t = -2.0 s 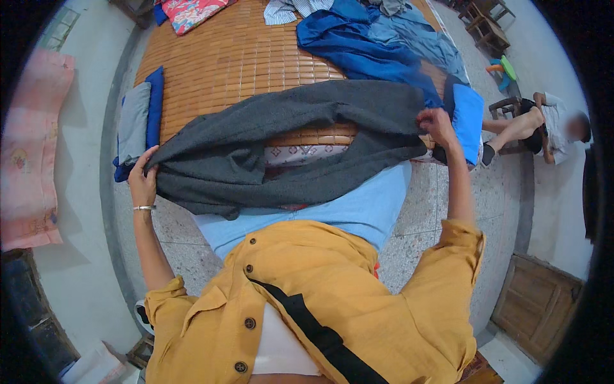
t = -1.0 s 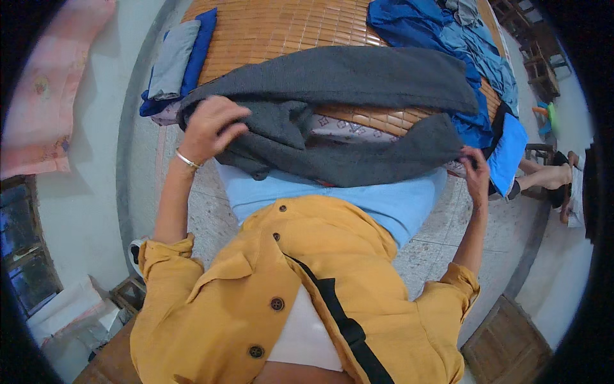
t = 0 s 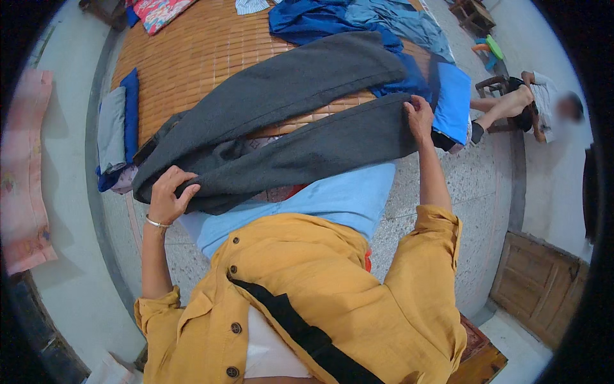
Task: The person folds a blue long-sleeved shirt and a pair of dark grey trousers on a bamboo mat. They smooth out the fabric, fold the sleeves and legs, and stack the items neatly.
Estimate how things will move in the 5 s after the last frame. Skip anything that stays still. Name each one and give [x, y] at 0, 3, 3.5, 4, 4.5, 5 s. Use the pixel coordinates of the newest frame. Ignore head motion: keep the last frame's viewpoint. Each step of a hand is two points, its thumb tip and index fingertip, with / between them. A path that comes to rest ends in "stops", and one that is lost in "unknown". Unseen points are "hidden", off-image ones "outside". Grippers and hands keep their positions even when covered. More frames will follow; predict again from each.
dark grey trousers: [259, 110] [256, 29] [268, 115] hidden [284, 79] [290, 99]
left hand: [198, 187]/[192, 177] [103, 111]/[91, 99] [123, 161]/[106, 120] unknown

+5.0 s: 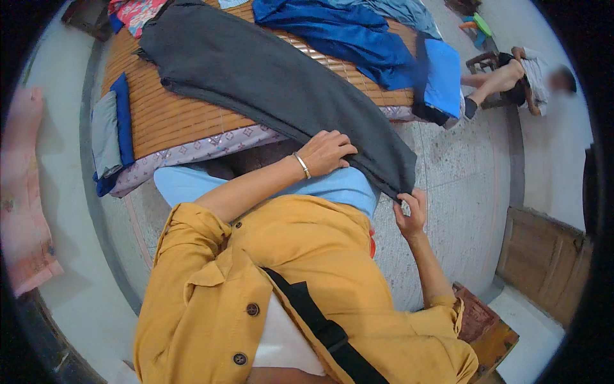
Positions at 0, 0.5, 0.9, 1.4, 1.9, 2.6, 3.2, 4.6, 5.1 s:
dark grey trousers: [280, 84] [283, 87] [283, 91] [274, 86] [277, 102] [238, 65] stops
left hand: [345, 167]/[354, 152] [351, 154]/[357, 150] [344, 172]/[356, 169] [294, 143]/[324, 109] [316, 165]/[335, 139] [241, 103]/[230, 100] [252, 108]/[238, 96] [255, 114]/[235, 98] [255, 113]/[234, 98]
right hand: [396, 201]/[402, 196] [414, 174]/[408, 167] [402, 191]/[397, 184] [454, 172]/[461, 138] [511, 117]/[509, 67] [310, 83]/[305, 79] [341, 206]/[330, 187] unknown

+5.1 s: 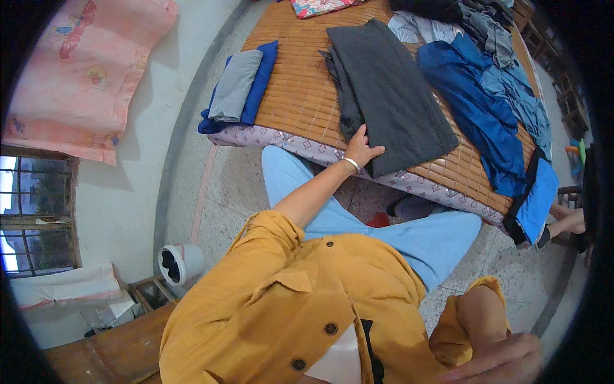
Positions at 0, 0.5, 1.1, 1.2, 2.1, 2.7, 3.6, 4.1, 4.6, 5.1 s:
dark grey trousers: [390, 98] [390, 98] [389, 97] [388, 98] [390, 98] [386, 98] [389, 95] [374, 109] [373, 110] [386, 130]
left hand: [384, 150]/[371, 125] [386, 147]/[374, 126] [384, 149]/[372, 125] [384, 149]/[373, 126] [385, 149]/[374, 125] [382, 150]/[371, 125] [381, 134]/[376, 124] [345, 148]/[339, 132] [343, 170]/[314, 137] [315, 160]/[325, 139]

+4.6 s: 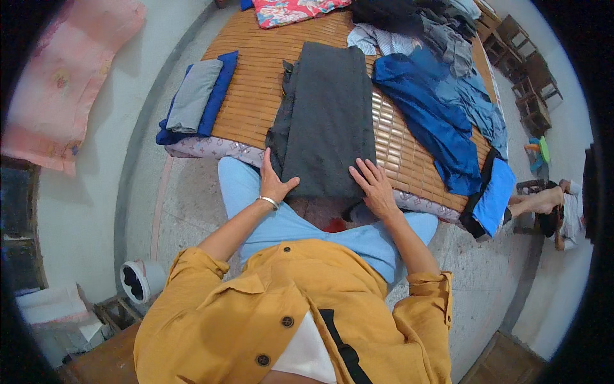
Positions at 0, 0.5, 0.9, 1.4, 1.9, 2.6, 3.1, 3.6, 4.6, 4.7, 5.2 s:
dark grey trousers: [326, 120] [340, 141] [372, 130] [333, 110] [333, 109] [338, 112] [337, 112] [339, 112] [328, 121] stops
left hand: [297, 179]/[268, 148] [272, 171]/[281, 152] [186, 102]/outside [324, 142]/[323, 116] [305, 152]/[313, 133] [338, 182]/[333, 147] [324, 167]/[326, 141] [313, 156]/[296, 152] [320, 136]/[326, 121] [310, 151]/[320, 140] [284, 173]/[306, 149]
right hand: [368, 191]/[352, 170] [423, 176]/[420, 153] [504, 66]/[522, 50] [378, 120]/[381, 116] [357, 157]/[370, 135] [380, 163]/[378, 147] [371, 154]/[375, 135] [369, 162]/[385, 142] [336, 126]/[333, 99] [351, 155]/[344, 136] [376, 191]/[365, 153]

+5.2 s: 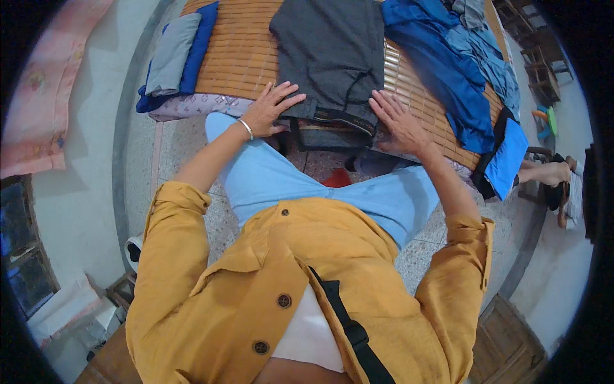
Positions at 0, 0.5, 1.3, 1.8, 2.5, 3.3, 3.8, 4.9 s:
dark grey trousers: [330, 65] [331, 68] [329, 56] [333, 54] [328, 54] [328, 92] [337, 82] [328, 88]
left hand: [279, 123]/[303, 96] [290, 117]/[309, 100] [298, 71]/[283, 66] [333, 84]/[334, 57] [332, 82]/[328, 64] [276, 50]/[299, 70] [297, 62]/[290, 63] [347, 95]/[348, 69]
right hand: [384, 142]/[371, 100] [376, 131]/[359, 105] [367, 75]/[376, 76] [338, 81]/[341, 54] [352, 114]/[345, 79] [369, 84]/[367, 54] [381, 60]/[390, 60] [359, 85]/[373, 69]

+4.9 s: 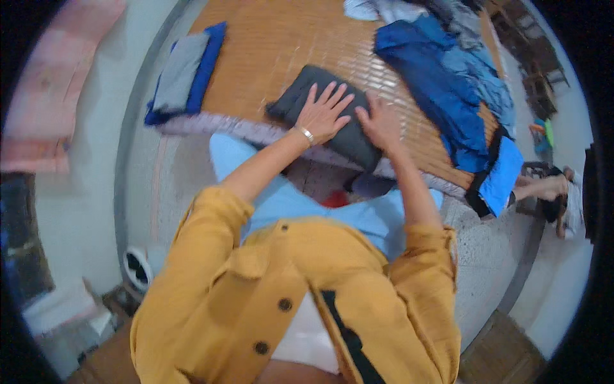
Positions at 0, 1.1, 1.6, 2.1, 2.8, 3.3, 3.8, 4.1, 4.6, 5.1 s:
dark grey trousers: [329, 115] [161, 135] [163, 64] [186, 62] [196, 59] stops
blue long-sleeved shirt: [432, 84] [432, 84] [432, 84] [432, 84] [401, 103] [359, 134] [353, 146] [349, 165] [331, 204] [337, 139]
left hand: [347, 122]/[349, 96] [260, 128]/[261, 118] [173, 82]/[170, 82] [183, 82]/[164, 110] [314, 123]/[310, 112] [333, 161]/[340, 145] [337, 162]/[342, 156] [353, 219]/[362, 197] [323, 168]/[332, 148] [191, 67]/[196, 52]
right hand: [359, 111]/[372, 96] [308, 145]/[301, 149] [322, 157]/[316, 161] [361, 134]/[355, 136] [355, 140]/[360, 133] [379, 127]/[383, 116] [360, 150]/[356, 164] [362, 155]/[353, 150] [348, 214]/[334, 206] [431, 163]/[418, 133]

